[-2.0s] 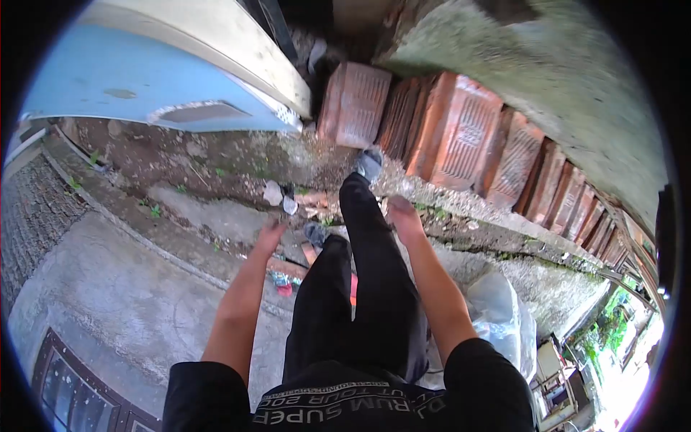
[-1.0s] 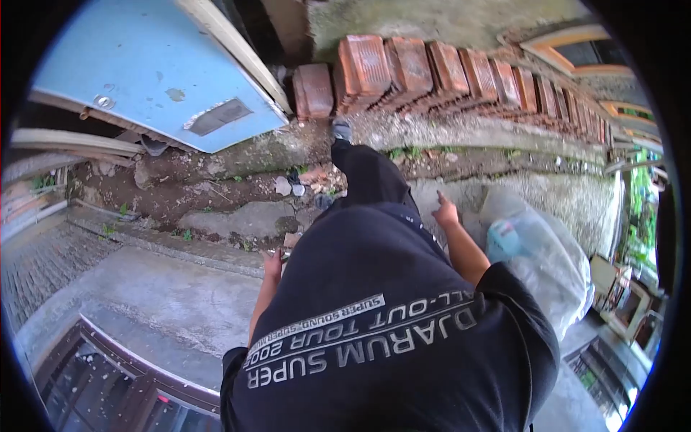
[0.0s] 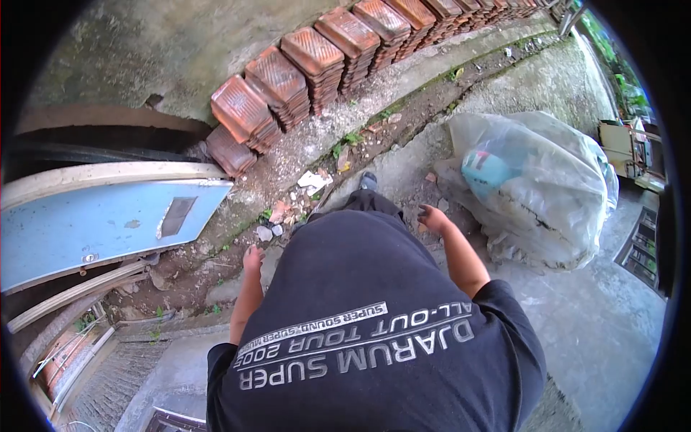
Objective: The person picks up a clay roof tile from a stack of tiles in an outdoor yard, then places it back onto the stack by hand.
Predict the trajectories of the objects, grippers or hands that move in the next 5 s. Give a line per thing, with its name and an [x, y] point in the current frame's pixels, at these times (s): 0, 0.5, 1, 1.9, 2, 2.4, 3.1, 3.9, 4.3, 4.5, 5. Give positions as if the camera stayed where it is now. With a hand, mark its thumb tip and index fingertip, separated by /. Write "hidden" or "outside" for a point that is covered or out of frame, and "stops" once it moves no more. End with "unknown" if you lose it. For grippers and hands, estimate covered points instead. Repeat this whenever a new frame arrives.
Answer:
left hand: [256, 243]/[257, 243] [314, 174]/[308, 170] [299, 187]/[296, 185] [351, 119]/[347, 115] [355, 118]/[350, 116] [391, 96]/[381, 93] [408, 59]/[400, 61] [436, 9]/[432, 13] [462, 5]/[458, 7] [460, 7]/[456, 10] [493, 28]/[488, 28]
right hand: [420, 219]/[420, 205] [446, 205]/[445, 205] [441, 233]/[440, 232] [434, 227]/[432, 232] [450, 208]/[446, 210] [491, 177]/[488, 177] [469, 193]/[466, 197] [524, 76]/[523, 81] [482, 105]/[479, 104] [495, 99]/[490, 100] [537, 111]/[534, 112]

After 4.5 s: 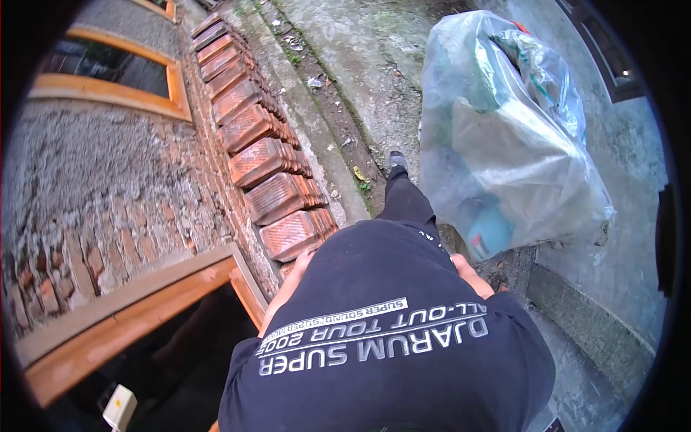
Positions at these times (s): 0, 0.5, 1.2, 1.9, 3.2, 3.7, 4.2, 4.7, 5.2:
left hand: [318, 252]/[319, 250] [329, 187]/[327, 190] [351, 150]/[351, 156] [311, 56]/[310, 60] outside [307, 17]/[310, 20] outside outside outside
right hand: [444, 256]/[443, 258] [449, 158]/[447, 159] [461, 141]/[458, 143] [426, 39]/[427, 43] outside outside outside outside outside

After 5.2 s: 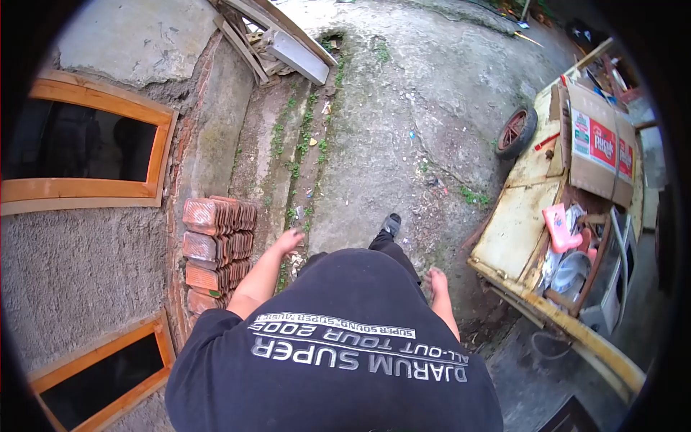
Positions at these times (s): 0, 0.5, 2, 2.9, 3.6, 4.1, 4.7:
left hand: [305, 235]/[302, 231] [309, 228]/[306, 229] [327, 115]/[327, 123] [369, 46]/[369, 52] outside [368, 6]/[366, 12] outside
right hand: [431, 269]/[429, 268] [453, 233]/[449, 234] [453, 123]/[453, 129] [480, 54]/[478, 60] [469, 8]/[471, 13] [454, 0]/[456, 5] outside

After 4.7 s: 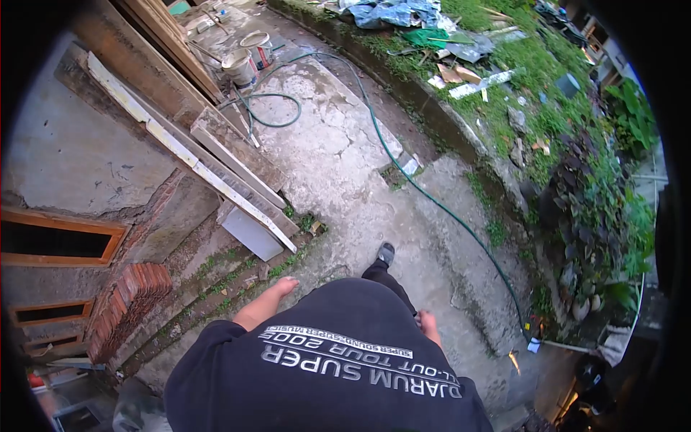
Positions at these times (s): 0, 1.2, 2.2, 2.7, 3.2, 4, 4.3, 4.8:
left hand: [300, 280]/[298, 281] [330, 187]/[330, 192] [320, 141]/[321, 146] [317, 79]/[312, 86] [326, 97]/[325, 105] [283, 35]/[281, 41] [289, 52]/[288, 58] [272, 26]/[271, 33]
right hand: [420, 310]/[419, 309] [449, 203]/[449, 204] [425, 120]/[426, 123] [411, 67]/[411, 70] [405, 62]/[407, 62] [362, 36]/[364, 40] [362, 33]/[363, 36] [341, 6]/[342, 9]

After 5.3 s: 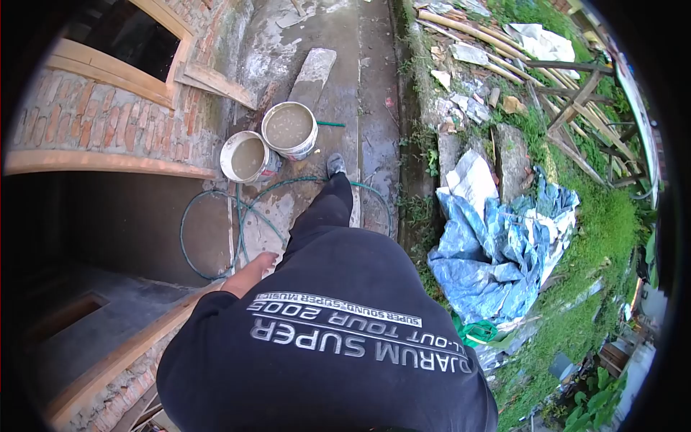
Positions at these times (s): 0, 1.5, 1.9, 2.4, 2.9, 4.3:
left hand: [279, 254]/[279, 254] [278, 74]/[276, 77] [292, 60]/[294, 65] [296, 35]/[296, 41] outside/[301, 1] outside
right hand: [404, 282]/[403, 285] [404, 80]/[404, 83] [405, 44]/[405, 47] [408, 46]/[407, 50] outside outside

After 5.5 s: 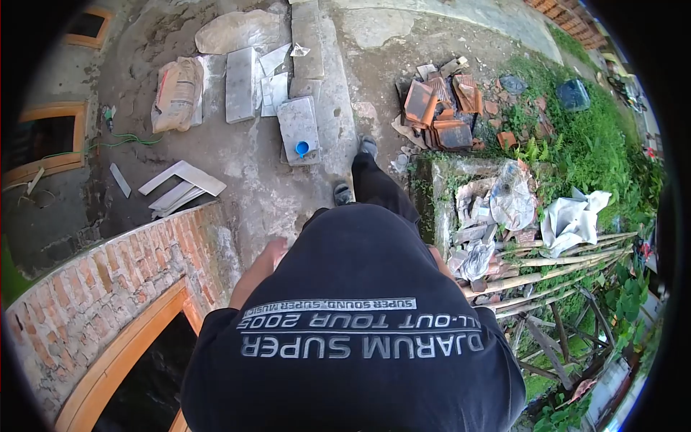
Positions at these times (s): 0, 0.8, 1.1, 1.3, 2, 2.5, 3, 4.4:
left hand: [288, 239]/[289, 240] [280, 143]/[279, 146] [292, 156]/[295, 158] [291, 134]/[293, 140] [311, 2]/[309, 7] [338, 6]/[332, 14] outside outside
right hand: [420, 247]/[419, 247] [429, 123]/[429, 123] [428, 113]/[428, 115] [427, 113]/[425, 116] [427, 56]/[428, 62] [448, 50]/[447, 55] [477, 32]/[472, 34] [494, 29]/[492, 32]

